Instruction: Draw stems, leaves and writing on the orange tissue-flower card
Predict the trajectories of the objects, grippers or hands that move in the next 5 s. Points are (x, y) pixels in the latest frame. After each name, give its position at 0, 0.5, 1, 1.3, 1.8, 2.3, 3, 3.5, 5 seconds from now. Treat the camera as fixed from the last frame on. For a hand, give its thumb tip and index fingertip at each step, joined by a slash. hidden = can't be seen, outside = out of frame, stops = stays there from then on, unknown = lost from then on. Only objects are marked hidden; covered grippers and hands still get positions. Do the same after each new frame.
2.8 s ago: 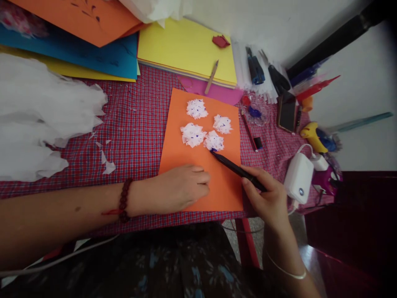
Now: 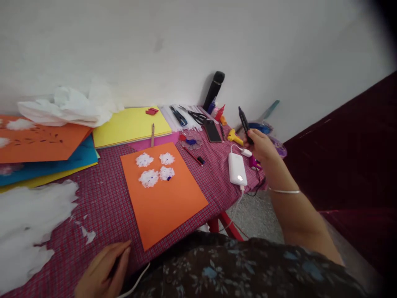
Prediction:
black marker pen: (246, 126) (219, 149) (229, 157) (215, 164) (206, 167) (203, 175) (196, 176) (208, 153) (210, 159)
black marker cap: (200, 160) (200, 160) (198, 150) (196, 143) (192, 153) (193, 165) (183, 170) hidden hidden
left hand: (127, 257)/(130, 248) (184, 180)/(184, 183) (206, 159)/(207, 162) (196, 137)/(196, 139) (193, 147)/(192, 148) (204, 145)/(205, 156) (198, 148)/(200, 153) (187, 225)/(188, 220) (179, 218)/(182, 211)
right hand: (245, 131)/(247, 137) (221, 157)/(222, 158) (233, 169)/(231, 169) (221, 175)/(220, 173) (212, 176)/(210, 176) (207, 182)/(202, 179) (200, 181)/(193, 180) (211, 160)/(211, 152) (190, 157)/(189, 155)

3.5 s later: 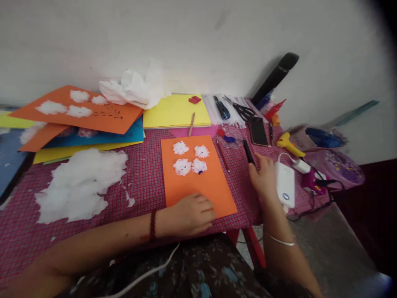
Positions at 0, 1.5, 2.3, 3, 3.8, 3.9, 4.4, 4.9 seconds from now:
red and black pencil: (223, 155) (230, 154) (213, 144) (202, 153) (205, 150) (205, 149) (205, 149) (212, 145)
left hand: (212, 224)/(213, 219) (205, 214)/(209, 208) (164, 172)/(166, 171) (163, 174)/(166, 172) (165, 174)/(167, 171) (165, 174)/(167, 172) stops
right hand: (251, 164)/(253, 154) (229, 155)/(229, 152) (215, 135)/(216, 141) (202, 144)/(204, 148) (211, 139)/(212, 143) (209, 140)/(211, 145) (210, 144)/(211, 146) (222, 142)/(221, 144)

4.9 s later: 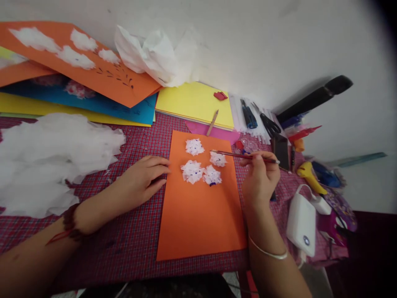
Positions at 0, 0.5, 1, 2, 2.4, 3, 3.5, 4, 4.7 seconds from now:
red and black pencil: (244, 156) (230, 161) (222, 160) (216, 171) (220, 170) (218, 170) (222, 171) stops
right hand: (256, 155)/(254, 158) (235, 158)/(229, 160) (227, 157)/(223, 158) (218, 173)/(211, 175) (221, 172)/(215, 174) (220, 172)/(214, 171) (225, 170)/(218, 174) (226, 168)/(220, 170) (227, 167)/(221, 168)

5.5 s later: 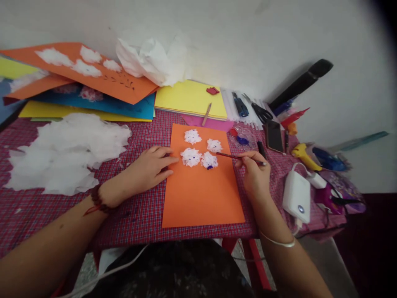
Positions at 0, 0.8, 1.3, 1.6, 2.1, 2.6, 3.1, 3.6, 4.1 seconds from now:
red and black pencil: (239, 158) (238, 158) (238, 160) (239, 159) (231, 185) (223, 183) (218, 181) (218, 182) (217, 184)
left hand: (171, 170)/(178, 161) (171, 169)/(177, 161) (171, 169)/(177, 161) (170, 169)/(177, 162) (171, 169)/(178, 161) (172, 169)/(178, 161) (171, 169)/(179, 161) (170, 171)/(178, 162) (173, 181)/(178, 161)
right hand: (243, 158)/(239, 158) (243, 157)/(239, 159) (242, 157)/(238, 159) (243, 158)/(240, 159) (235, 186)/(230, 186) (225, 186)/(221, 184) (221, 185)/(216, 182) (221, 185)/(217, 183) (221, 188)/(217, 185)

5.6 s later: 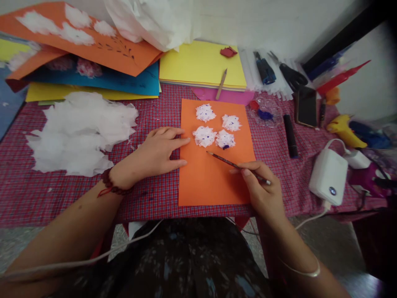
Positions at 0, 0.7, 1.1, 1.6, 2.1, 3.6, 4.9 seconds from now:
red and black pencil: (239, 167) (244, 176) (256, 189) (283, 219) (335, 236) (254, 175) (274, 163)
right hand: (242, 170)/(237, 167) (248, 179)/(244, 177) (260, 192)/(255, 189) (286, 222)/(279, 216) (328, 228)/(317, 213) (258, 175)/(249, 174) (286, 161)/(274, 158)

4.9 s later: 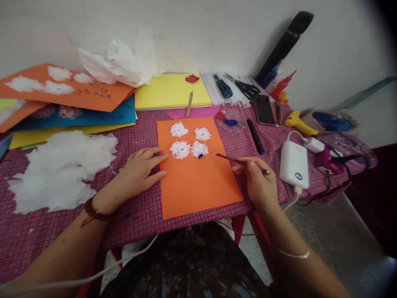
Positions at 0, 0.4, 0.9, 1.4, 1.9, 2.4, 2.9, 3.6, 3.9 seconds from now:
black marker pen: (256, 137) (256, 137) (256, 137) (256, 137) (256, 137) (256, 137) (256, 137) (253, 129) (253, 130)
red and black pencil: (240, 162) (232, 147) (228, 150) (229, 146) (232, 148) (232, 150) (245, 136) (244, 119) (244, 119)
right hand: (248, 158)/(239, 157) (236, 146)/(230, 145) (233, 147)/(228, 148) (233, 146)/(228, 146) (236, 147)/(230, 147) (235, 149)/(229, 149) (251, 146)/(244, 143) (255, 136)/(257, 132) (256, 135)/(257, 132)

